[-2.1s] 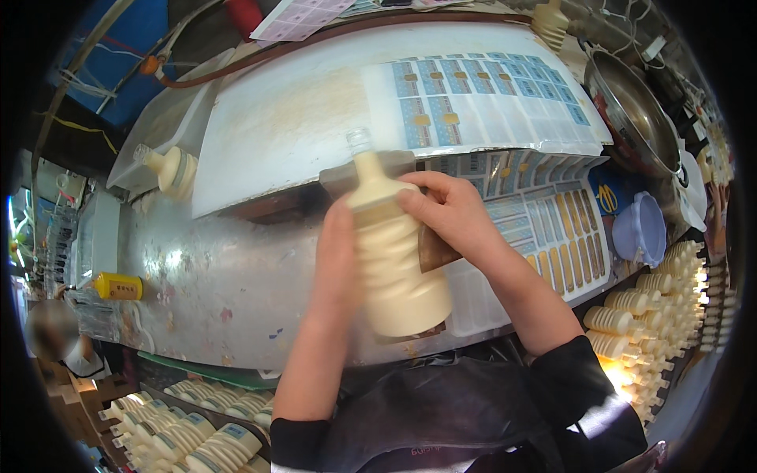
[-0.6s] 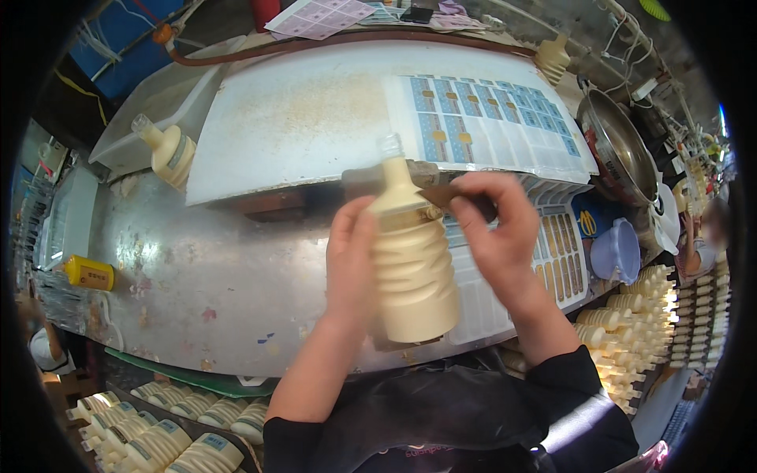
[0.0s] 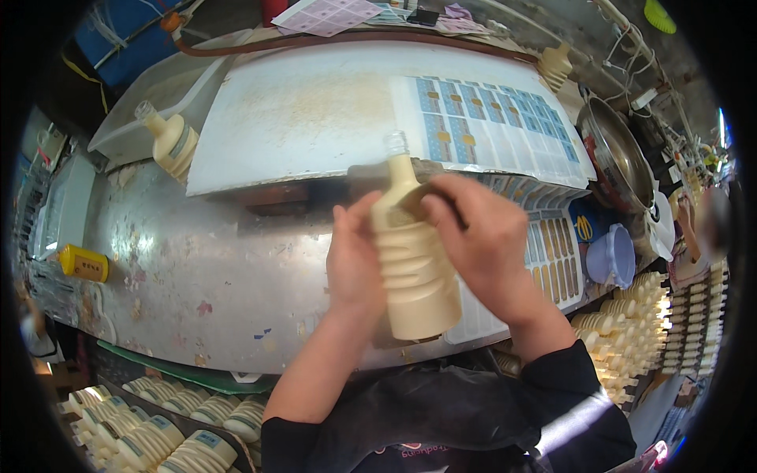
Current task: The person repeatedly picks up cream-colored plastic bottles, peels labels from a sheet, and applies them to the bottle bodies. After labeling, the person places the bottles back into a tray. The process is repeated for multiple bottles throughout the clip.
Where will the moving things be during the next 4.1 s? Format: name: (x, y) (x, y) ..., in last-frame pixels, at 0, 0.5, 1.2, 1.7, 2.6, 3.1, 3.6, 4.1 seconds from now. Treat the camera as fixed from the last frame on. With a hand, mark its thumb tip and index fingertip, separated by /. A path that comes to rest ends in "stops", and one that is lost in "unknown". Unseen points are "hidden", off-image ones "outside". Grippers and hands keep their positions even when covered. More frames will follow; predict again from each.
cream ribbed bottle: (413, 254) (405, 254) (399, 255) (406, 254) (406, 251) (409, 268) (405, 250) (397, 248)
brown scraper card: (426, 201) (443, 177) (445, 174) (428, 179) (439, 176) (440, 177) (442, 179) (474, 216)
gold strip label: (406, 213) (396, 218) (390, 220) (395, 220) (401, 212) (400, 212) (399, 211) (391, 212)
left hand: (343, 206)/(381, 194) (364, 203)/(370, 198) (350, 201)/(358, 198) (354, 207)/(372, 198) (366, 211)/(371, 198) (348, 205)/(368, 185) (361, 208)/(368, 198) (382, 308)/(353, 275)
right hand: (436, 210)/(435, 193) (458, 160)/(464, 140) (453, 168)/(452, 145) (443, 170)/(440, 146) (452, 169)/(451, 149) (361, 189)/(364, 171) (453, 175)/(456, 153) (472, 163)/(467, 153)

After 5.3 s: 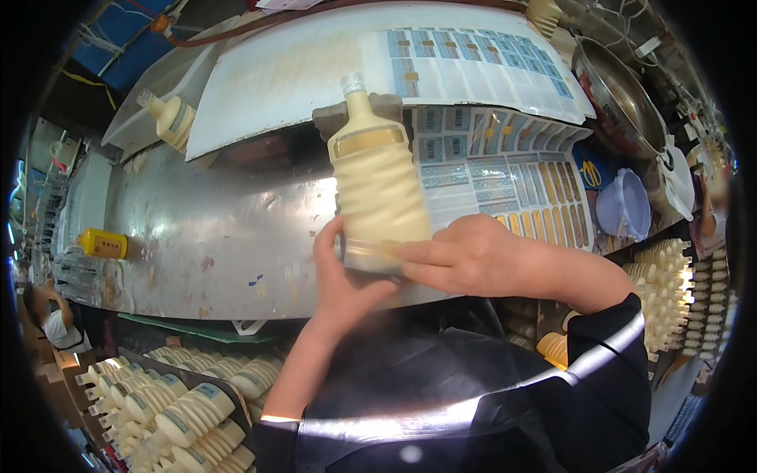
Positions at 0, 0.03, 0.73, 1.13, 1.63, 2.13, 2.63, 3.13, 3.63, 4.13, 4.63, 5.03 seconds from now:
brown scraper card: hidden hidden (463, 282) (452, 286) (453, 287) (454, 287) (452, 289) (450, 289) (408, 237) (452, 283) (450, 279) (462, 267)
blue label with gold seal: (381, 250) (383, 248) (386, 238) (389, 236) (390, 238) (392, 237) (391, 237) (393, 236) (378, 244) (390, 236) (389, 236) (399, 231)
left hand: (388, 277)/(341, 220) (390, 278)/(342, 218) (359, 241)/(339, 214) (372, 237)/(343, 213) (374, 240)/(342, 214) (371, 247)/(340, 213) (379, 246)/(343, 212) (386, 247)/(343, 213) (393, 252)/(337, 206) (348, 248)/(340, 217) (352, 246)/(343, 216) (384, 259)/(348, 221)
right hand: (433, 262)/(427, 254) (432, 269)/(429, 262) (425, 232)/(420, 209) (412, 235)/(411, 210) (413, 237)/(412, 210) (417, 231)/(411, 207) (415, 235)/(412, 209) (414, 236)/(413, 212) (423, 237)/(419, 209) (434, 226)/(421, 213) (423, 231)/(411, 215) (443, 216)/(425, 220)

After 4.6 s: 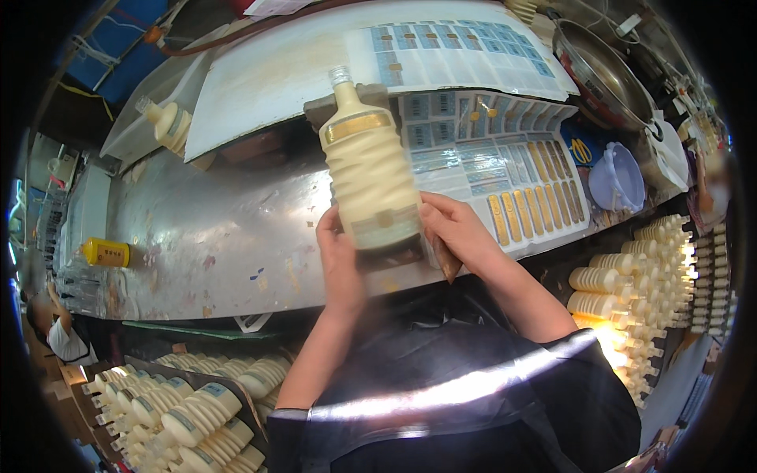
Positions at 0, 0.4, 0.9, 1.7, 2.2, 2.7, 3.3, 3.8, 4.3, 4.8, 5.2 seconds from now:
brown scraper card: (447, 259) (458, 247) (461, 248) (435, 264) (434, 264) (438, 262) (390, 227) (432, 228) (431, 225) (415, 213) (415, 214)
blue label with gold seal: (384, 220) (393, 215) (397, 215) (377, 221) (378, 220) (380, 220) (371, 223) (383, 221) (382, 219) (404, 214) (409, 210)
left hand: (349, 232)/(339, 205) (381, 244)/(343, 209) (385, 245)/(344, 209) (338, 223)/(336, 200) (345, 225)/(343, 201) (340, 224)/(338, 199) (361, 223)/(336, 204) (358, 223)/(335, 203) (373, 244)/(337, 211) (390, 237)/(357, 205) (388, 236)/(357, 206)
right hand: (416, 213)/(405, 200) (435, 198)/(418, 204) (434, 209)/(414, 201) (401, 218)/(399, 198) (401, 221)/(400, 199) (405, 213)/(400, 197) (406, 229)/(404, 201) (435, 217)/(439, 201) (436, 210)/(439, 190) (428, 241)/(419, 228) (399, 277)/(388, 264)

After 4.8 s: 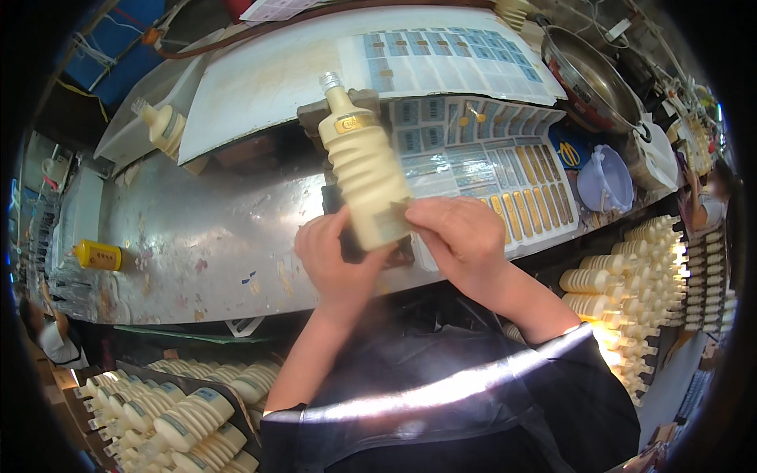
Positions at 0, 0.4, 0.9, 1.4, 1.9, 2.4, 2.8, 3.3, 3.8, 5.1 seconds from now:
brown scraper card: (405, 214) (405, 215) (405, 216) (406, 218) (425, 231) (422, 232) (382, 232) (410, 238) (403, 237) (480, 268)
blue label with gold seal: (394, 216) (399, 213) (395, 214) (375, 221) (378, 222) (374, 223) (362, 224) (372, 222) (381, 226) hidden
left hand: (380, 240)/(348, 208) (379, 239)/(348, 209) (371, 243)/(337, 212) (366, 248)/(325, 212) (332, 226)/(325, 205) (332, 225)/(324, 205) (344, 225)/(328, 207) (364, 249)/(329, 210) (377, 247)/(346, 206) (357, 241)/(346, 206)
right hand: (418, 242)/(409, 229) (389, 277)/(378, 264) (394, 252)/(386, 238) (403, 212)/(413, 196) (430, 216)/(436, 203) (431, 216)/(433, 205) (390, 230)/(390, 205) (419, 226)/(419, 209) (409, 227)/(409, 214) (476, 230)/(474, 225)

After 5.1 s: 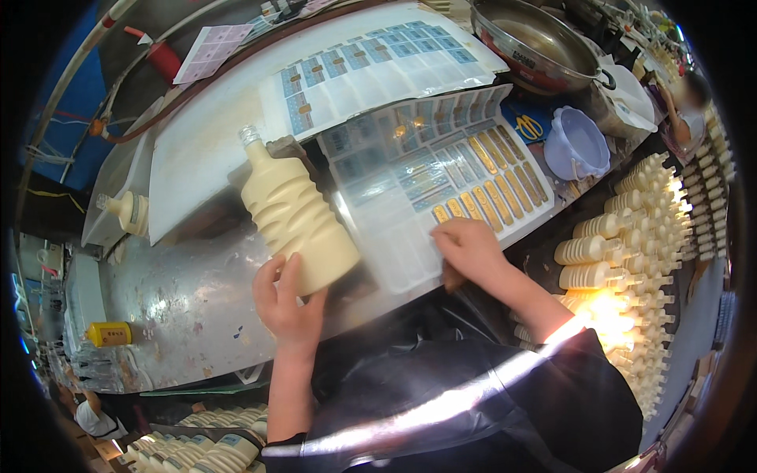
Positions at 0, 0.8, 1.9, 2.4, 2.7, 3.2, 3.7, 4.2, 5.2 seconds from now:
brown scraper card: (452, 276) hidden (340, 213) (353, 193) (372, 201) (355, 216) (360, 211) (357, 210) (368, 235)
narrow blue strip label: hidden (393, 229) (263, 198) (285, 189) (287, 190) (286, 192) (290, 188) (290, 187) (296, 188)
left hand: (319, 282)/(294, 256) (326, 283)/(298, 258) (245, 216)/(240, 194) (266, 192)/(260, 187) (249, 198)/(255, 191) (257, 199)/(257, 191) (257, 198)/(257, 188) (262, 199)/(259, 188) (286, 224)/(270, 201)
right hand: (440, 239)/(437, 233) (412, 278)/(406, 252) (304, 193)/(291, 196) (326, 173)/(301, 177) (335, 165)/(323, 161) (300, 174)/(307, 173) (306, 169)/(310, 166) (305, 166)/(309, 165) (327, 186)/(318, 183)

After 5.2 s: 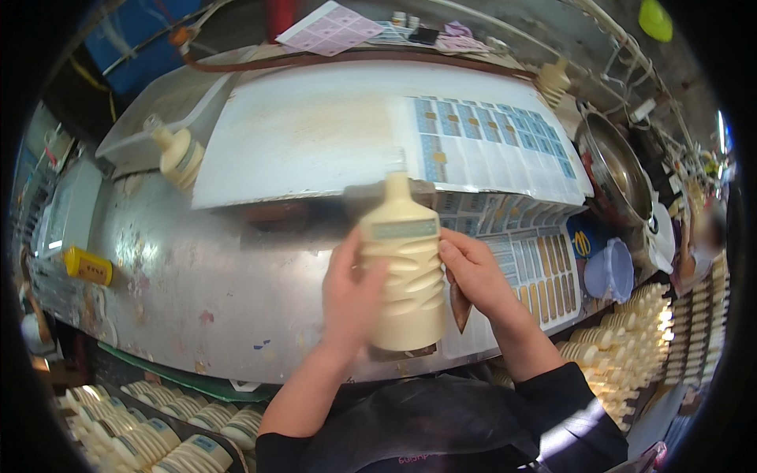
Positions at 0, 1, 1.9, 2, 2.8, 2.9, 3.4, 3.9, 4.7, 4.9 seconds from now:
brown scraper card: (459, 304) (454, 286) (442, 279) (442, 279) (450, 208) (423, 175) (427, 188) (423, 187) (391, 173) (375, 175)
narrow blue strip label: (403, 229) (389, 227) (389, 225) (388, 226) (389, 224) (392, 223) (393, 228) (388, 226) hidden hidden
left hand: (379, 262)/(364, 227) (359, 241)/(347, 213) (351, 220)/(355, 214) (349, 219)/(355, 214) (336, 220)/(357, 213) (338, 219)/(358, 211) (361, 231)/(359, 215) (398, 265)/(363, 221) (418, 266)/(365, 219) (418, 264)/(364, 219)
right hand: (441, 245)/(423, 233) (429, 230)/(415, 215) (415, 219)/(408, 213) (415, 219)/(407, 213) (449, 185)/(436, 176) (427, 174)/(428, 150) (432, 185)/(438, 160) (436, 183)/(434, 157) (402, 185)/(398, 150) (394, 189)/(387, 154)

